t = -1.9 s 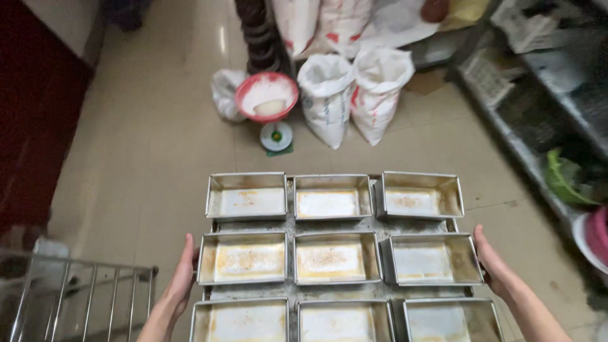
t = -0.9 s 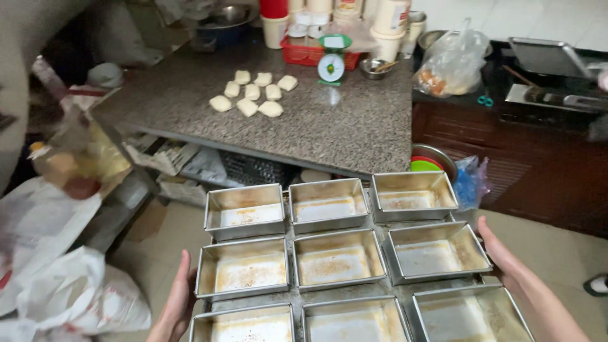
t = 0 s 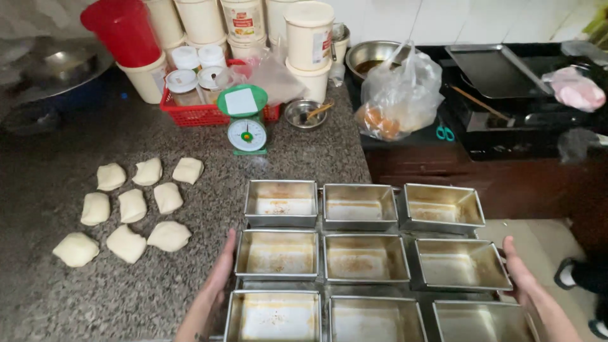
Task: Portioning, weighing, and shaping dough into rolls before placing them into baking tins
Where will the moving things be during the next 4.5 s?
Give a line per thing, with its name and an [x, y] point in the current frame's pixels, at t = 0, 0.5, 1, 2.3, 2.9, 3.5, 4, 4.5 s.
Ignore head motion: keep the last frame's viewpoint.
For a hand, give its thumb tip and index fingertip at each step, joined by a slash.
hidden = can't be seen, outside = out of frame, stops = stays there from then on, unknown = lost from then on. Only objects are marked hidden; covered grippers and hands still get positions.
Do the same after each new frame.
baking tray of metal loaf tins: [366, 260] [358, 198] [351, 191] [335, 186] stops
white plastic utensil basket: [6, 339] [6, 339] [6, 339] [6, 339] [6, 339] [6, 339] outside outside
left hand: [230, 231]/[238, 236] [258, 171]/[253, 186] [249, 171]/[254, 186] outside outside outside outside outside
right hand: [509, 234]/[488, 262] [463, 168]/[449, 193] [446, 155]/[432, 174] outside outside outside outside outside

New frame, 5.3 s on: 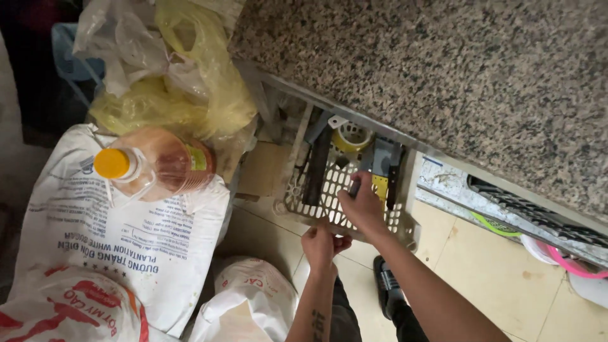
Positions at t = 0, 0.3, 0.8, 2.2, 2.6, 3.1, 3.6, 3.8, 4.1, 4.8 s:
white plastic utensil basket: [350, 176] [351, 176] [337, 139] [586, 278] hidden hidden hidden hidden hidden hidden
gray rolling pin: [361, 173] [377, 222] [424, 255] outside outside outside stops
left hand: [326, 217]/[336, 230] [323, 202]/[327, 220] [319, 136]/[331, 153] outside outside outside outside outside outside outside
right hand: [341, 196]/[352, 183] [385, 283]/[379, 252] outside/[404, 326] outside outside outside outside outside outside outside

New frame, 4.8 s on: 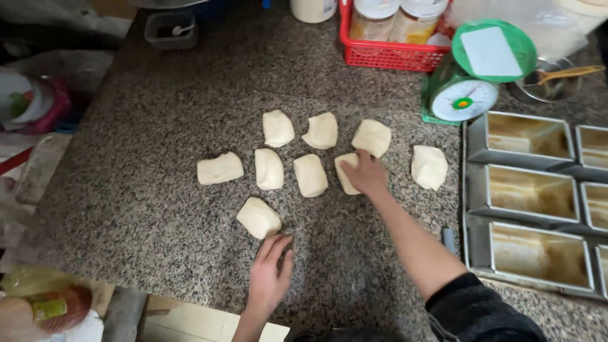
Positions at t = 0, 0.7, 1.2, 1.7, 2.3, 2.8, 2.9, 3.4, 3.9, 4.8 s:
gray rolling pin: [448, 241] [448, 241] [448, 241] [448, 241] [448, 241] [451, 280] [448, 275] [380, 259] [375, 268] [369, 308]
dough piece: [350, 173] [380, 226] [411, 234] [383, 246] [382, 288] [377, 272] [380, 275] [369, 277] stops
left hand: [290, 252]/[292, 238] [364, 202]/[373, 202] [406, 219]/[412, 233] [382, 233]/[376, 228] [407, 276]/[395, 275] [389, 291]/[391, 293] [391, 314]/[391, 298] [349, 269]/[370, 244] [378, 230]/[372, 208] [353, 299]/[349, 270]
right hand: [343, 161]/[360, 152] [408, 214]/[393, 197] [421, 225]/[415, 222] [381, 233]/[384, 236] [416, 265]/[392, 258] [452, 313]/[463, 301] [453, 312]/[459, 298] [404, 279]/[408, 264] [404, 240]/[420, 230] [388, 314]/[403, 291]

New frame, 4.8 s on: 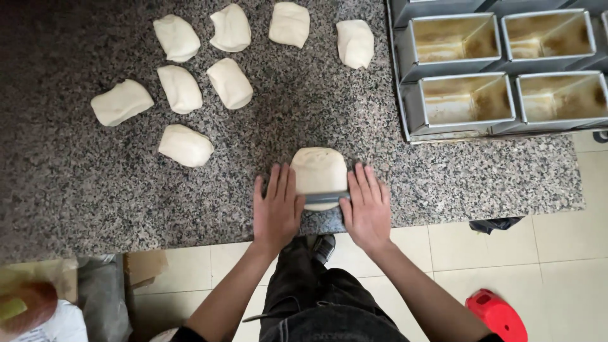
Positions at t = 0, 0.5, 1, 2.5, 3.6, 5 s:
gray rolling pin: [321, 198] [316, 169] [316, 119] [283, 88] stops
left hand: [304, 195]/[294, 168] [296, 171]/[287, 148] [305, 89]/[293, 56] [314, 163]/[313, 146] [317, 194]/[318, 172] [318, 209]/[320, 185]
right hand: [340, 196]/[349, 172] [341, 165]/[349, 146] [329, 86]/[351, 59] [325, 168]/[325, 153] [322, 193]/[319, 174] [327, 211]/[326, 188]

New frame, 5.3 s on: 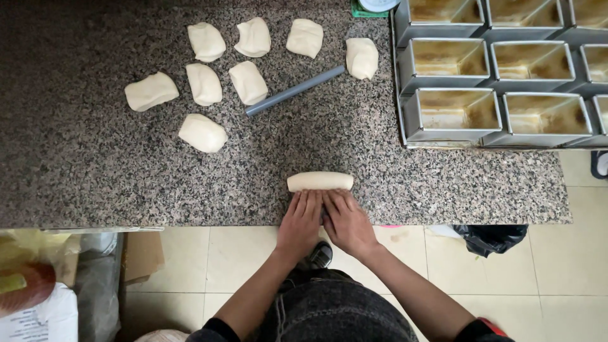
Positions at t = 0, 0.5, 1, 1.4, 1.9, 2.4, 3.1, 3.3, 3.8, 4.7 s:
dough piece: [320, 181] [320, 183] [319, 188] [320, 196] [334, 207] [378, 148] [436, 123] [450, 115] [442, 118] [442, 118]
dough piece: [202, 133] [202, 133] [202, 133] [202, 133] [202, 133] [202, 133] [202, 133] [202, 133] [205, 133] [278, 124]
left hand: [317, 214]/[321, 192] [321, 215]/[324, 192] [322, 220]/[321, 198] [323, 233]/[324, 212] [323, 221]/[335, 192] [386, 158]/[392, 112] [432, 120]/[436, 119] [451, 102]/[458, 100] [207, 133]/[185, 125] [275, 118]/[265, 99]
right hand: [323, 215]/[323, 193] [326, 220]/[325, 194] [326, 223]/[325, 200] [325, 235]/[324, 212] [334, 221]/[343, 193] [417, 156]/[423, 146] [487, 170]/[484, 165] [494, 146]/[492, 139] [369, 116]/[363, 110] [286, 105]/[285, 91]

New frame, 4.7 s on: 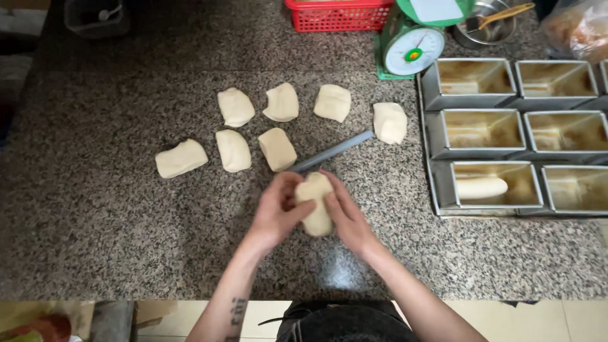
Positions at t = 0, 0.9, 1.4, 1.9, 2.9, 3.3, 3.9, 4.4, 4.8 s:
gray rolling pin: [331, 152] [331, 152] [331, 152] [331, 152] [347, 180] [348, 217] [345, 226] [346, 251] [354, 255]
dough piece: [315, 203] [397, 194] [390, 197] [364, 191] [343, 225] stops
left hand: [315, 202]/[303, 180] [389, 181]/[397, 197] [391, 189]/[374, 183] [393, 192]/[366, 183] [309, 198]/[328, 179] [332, 209]/[332, 189] [327, 190]/[317, 172] [328, 248]/[323, 223] [319, 267]/[330, 247]
right hand: [328, 193]/[323, 172] [396, 180]/[394, 192] [389, 182]/[386, 189] [412, 166]/[373, 166] [369, 213]/[375, 185] [368, 221]/[364, 210] [359, 190]/[370, 170] [362, 246]/[375, 220] [383, 261]/[378, 245]

